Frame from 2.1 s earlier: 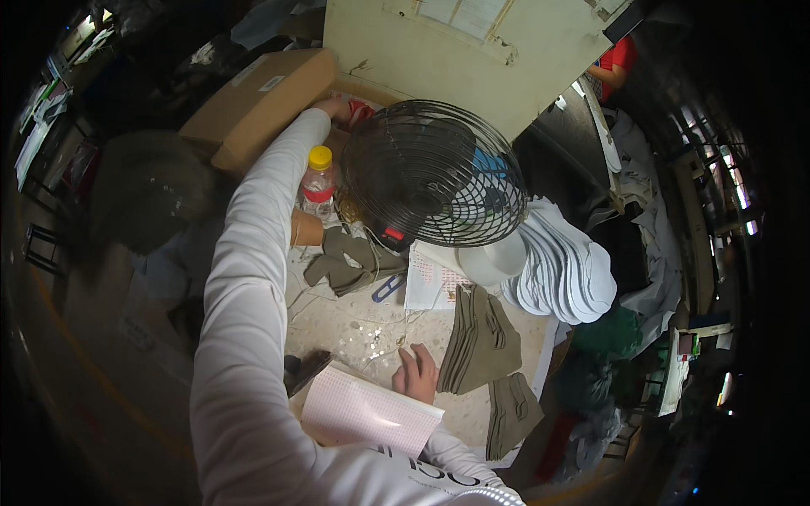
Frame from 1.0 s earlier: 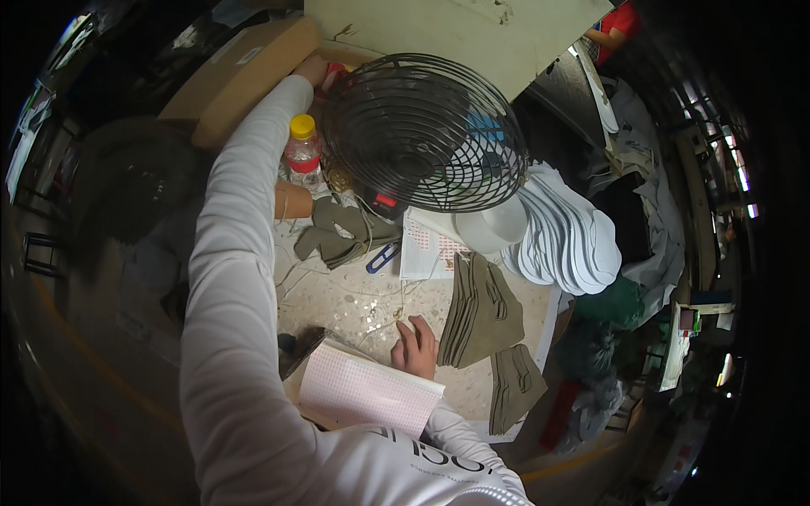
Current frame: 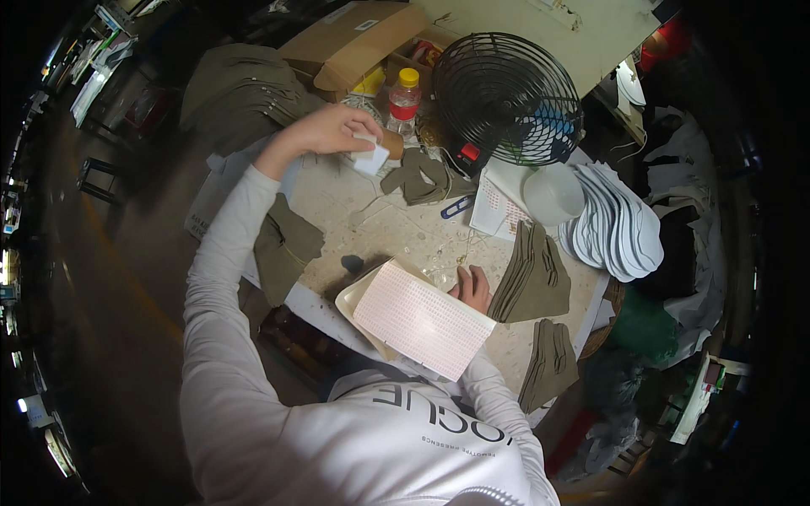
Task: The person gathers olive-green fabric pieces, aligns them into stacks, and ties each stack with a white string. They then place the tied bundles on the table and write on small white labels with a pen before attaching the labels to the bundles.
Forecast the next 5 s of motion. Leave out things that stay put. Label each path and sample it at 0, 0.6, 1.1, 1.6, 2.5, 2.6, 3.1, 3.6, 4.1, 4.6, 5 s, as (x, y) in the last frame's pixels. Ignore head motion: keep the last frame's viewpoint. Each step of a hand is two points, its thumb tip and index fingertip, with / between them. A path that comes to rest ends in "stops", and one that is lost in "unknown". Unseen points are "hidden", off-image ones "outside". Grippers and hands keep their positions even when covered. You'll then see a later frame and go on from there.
small open cardboard box with sticker sheet: (408, 319) (408, 319) (408, 306) (395, 312) (335, 150) (333, 140) (340, 144) stops
dark red pen: hidden hidden (408, 125) (370, 224) (535, 350) (520, 358) (504, 364) (487, 355) (483, 335) stops
small white label: (368, 156) hidden hidden hidden hidden hidden hidden (449, 338) stops
small white label: (372, 163) (374, 205) (376, 240) stops
left hand: (368, 141)/(373, 131) (431, 142)/(418, 136) (394, 122)/(387, 135) (335, 248)/(345, 253) (350, 174)/(353, 158) (349, 170)/(351, 152) (360, 226)/(355, 214) (438, 360)/(444, 352) (430, 362)/(444, 350) unknown
right hand: (457, 290)/(463, 269) (457, 284)/(462, 265) (465, 272)/(471, 254) (445, 272)/(457, 240) (527, 347)/(516, 338) (525, 357)/(505, 361) (509, 354)/(487, 365) (468, 331)/(465, 333) (458, 322)/(462, 331) stops

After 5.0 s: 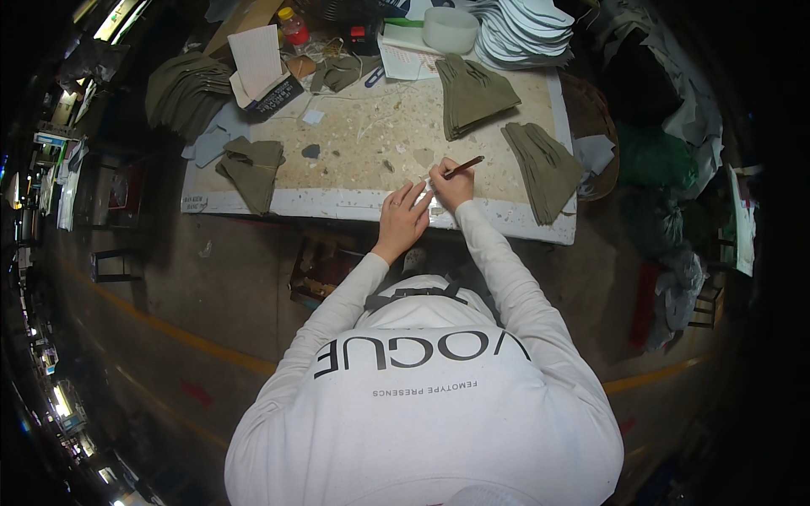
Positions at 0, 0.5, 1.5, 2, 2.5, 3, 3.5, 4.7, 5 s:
dark red pen: (462, 167) (461, 172) (465, 173) (469, 172) (470, 174) (470, 176) (444, 159) (278, 132) (267, 133)
small white label: (428, 185) (428, 185) (428, 185) (430, 185) (431, 184) (431, 184) (433, 184) (287, 149) (270, 154)
tied olive fabric bundle: (253, 170) (253, 170) (253, 170) (253, 170) (253, 170) (253, 170) (247, 167) (272, 181) (262, 184)
right hand: (434, 167)/(442, 174) (433, 170)/(442, 180) (437, 172)/(444, 180) (440, 170)/(447, 178) (445, 169)/(450, 179) (445, 170)/(451, 180) (441, 173)/(447, 173) (289, 145)/(291, 138) (273, 148)/(276, 143)

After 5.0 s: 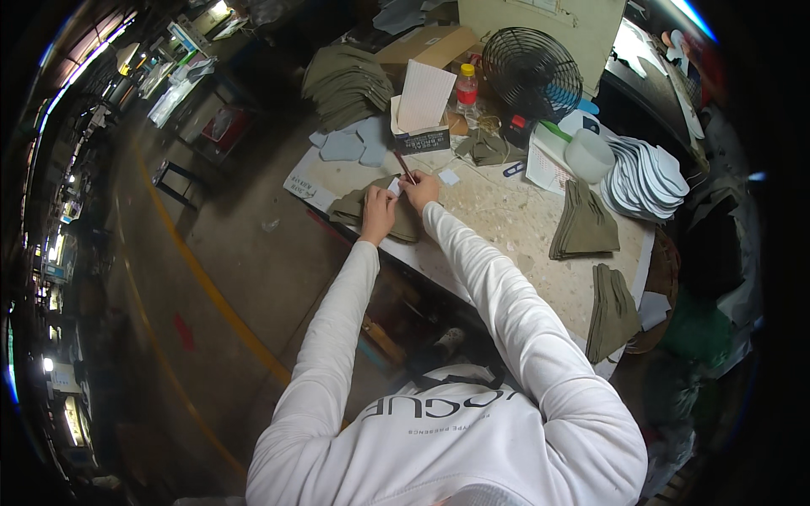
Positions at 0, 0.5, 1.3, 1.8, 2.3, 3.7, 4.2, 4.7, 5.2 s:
dark red pen: (405, 168) (403, 178) (587, 304) (588, 289) hidden (585, 310) stops
stack of olive fabric pieces: (585, 225) (585, 225) (588, 228) (528, 246) (494, 275) stops
olive fabric piece: hidden hidden hidden hidden hidden hidden hidden (504, 264) (548, 225)
left hand: (393, 198)/(391, 195) (383, 194)/(379, 191) (578, 229)/(557, 226) (508, 251)/(497, 261) (442, 274)/(435, 272) (475, 307)/(479, 308) (476, 300)/(481, 304) (475, 298)/(481, 303) (451, 290)/(458, 293)
right hand: (399, 183)/(403, 179) (401, 191)/(404, 183) (572, 325)/(585, 309) (573, 301)/(584, 280) (566, 276)/(567, 282) (500, 311)/(499, 300) (495, 313)/(498, 299) (500, 303)/(497, 283) (572, 230)/(571, 218)

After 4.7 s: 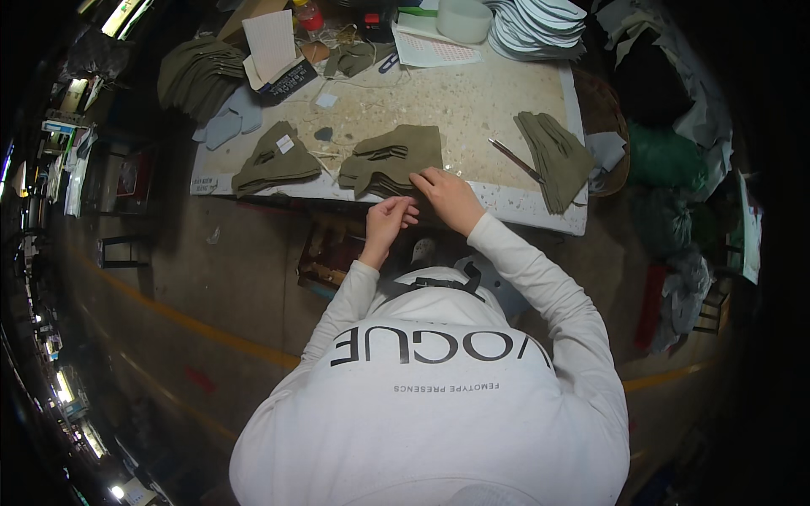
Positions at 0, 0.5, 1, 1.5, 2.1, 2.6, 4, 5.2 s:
olive fabric piece: (411, 152) (449, 100) (456, 107) (464, 103) (464, 103) (464, 103) hidden hidden
olive fabric piece: hidden hidden hidden hidden hidden (405, 156) (463, 102) (463, 103)
left hand: (403, 199)/(413, 201) (375, 202)/(385, 202) (365, 206)/(374, 206) (390, 201)/(397, 197) (396, 199)/(405, 197) (399, 200)/(410, 198) (385, 204)/(394, 201) (399, 204)/(409, 200)
right hand: (428, 192)/(415, 174) (477, 93)/(472, 84) (466, 100)/(453, 87) (420, 200)/(411, 179) (428, 194)/(422, 183) (435, 198)/(427, 187) (493, 100)/(498, 92) (432, 199)/(415, 188)

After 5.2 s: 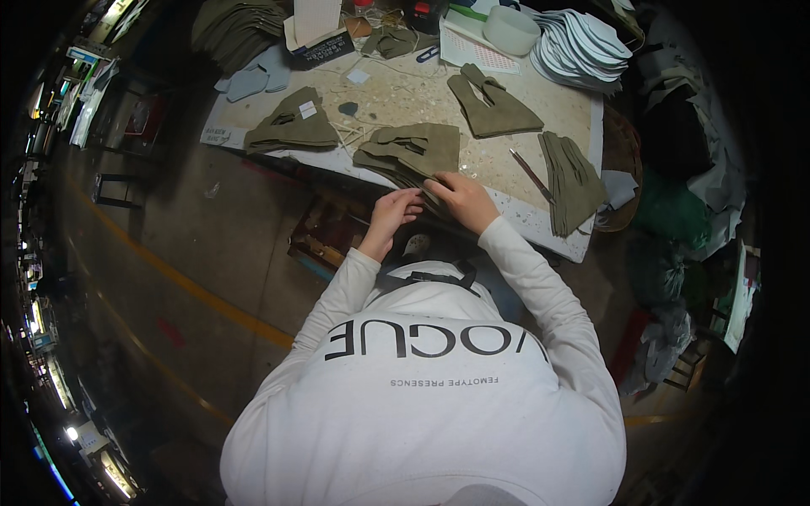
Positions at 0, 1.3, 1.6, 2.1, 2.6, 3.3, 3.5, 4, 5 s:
olive fabric piece: (424, 149) (490, 105) (494, 110) (499, 109) (499, 109) (499, 109) (499, 109) (499, 109) hidden
olive fabric piece: hidden hidden hidden hidden (421, 153) (421, 143) (423, 151) (425, 153) (495, 98)
left hand: (408, 193)/(419, 191) (386, 196)/(395, 194) (394, 195)/(403, 193) (406, 190)/(415, 188) (406, 193)/(416, 190) (402, 190)/(412, 188) (408, 196)/(418, 195) (408, 197)/(419, 196) (396, 199)/(404, 196)
right hand: (443, 195)/(429, 181) (515, 102)/(516, 93) (526, 113)/(526, 103) (432, 196)/(433, 180) (440, 187)/(433, 173) (450, 164)/(439, 150) (446, 187)/(437, 172) (444, 205)/(437, 181) (525, 101)/(526, 93)

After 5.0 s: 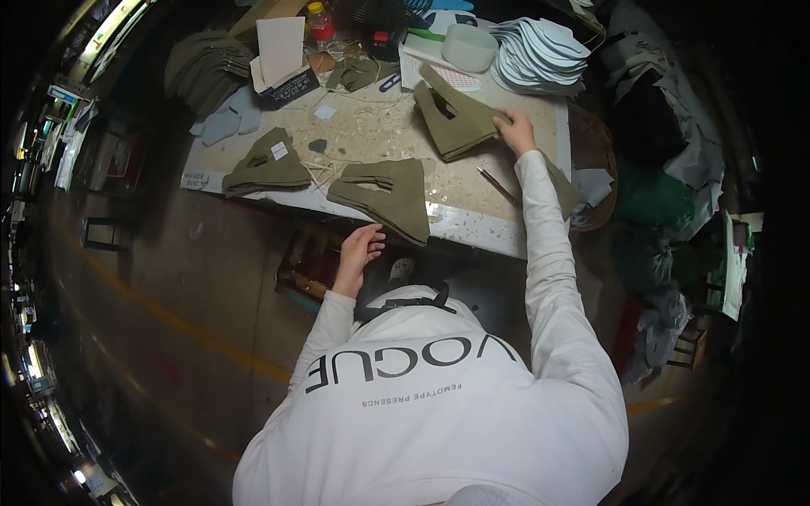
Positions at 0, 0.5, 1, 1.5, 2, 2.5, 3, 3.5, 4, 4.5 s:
olive fabric piece: hidden hidden (388, 190) (389, 183) (458, 120) (458, 127) (458, 127) (458, 127) (458, 127) hidden
olive fabric piece: hidden hidden hidden hidden hidden hidden hidden (393, 188) (395, 185) (430, 121)
right hand: (488, 117)/(489, 109) (419, 205)/(416, 189) (412, 230)/(405, 213) (413, 209)/(402, 194) (485, 115)/(484, 108) (470, 146)/(470, 135) (406, 235)/(399, 212) (415, 209)/(411, 204) (406, 230)/(402, 214) (457, 107)/(458, 100)

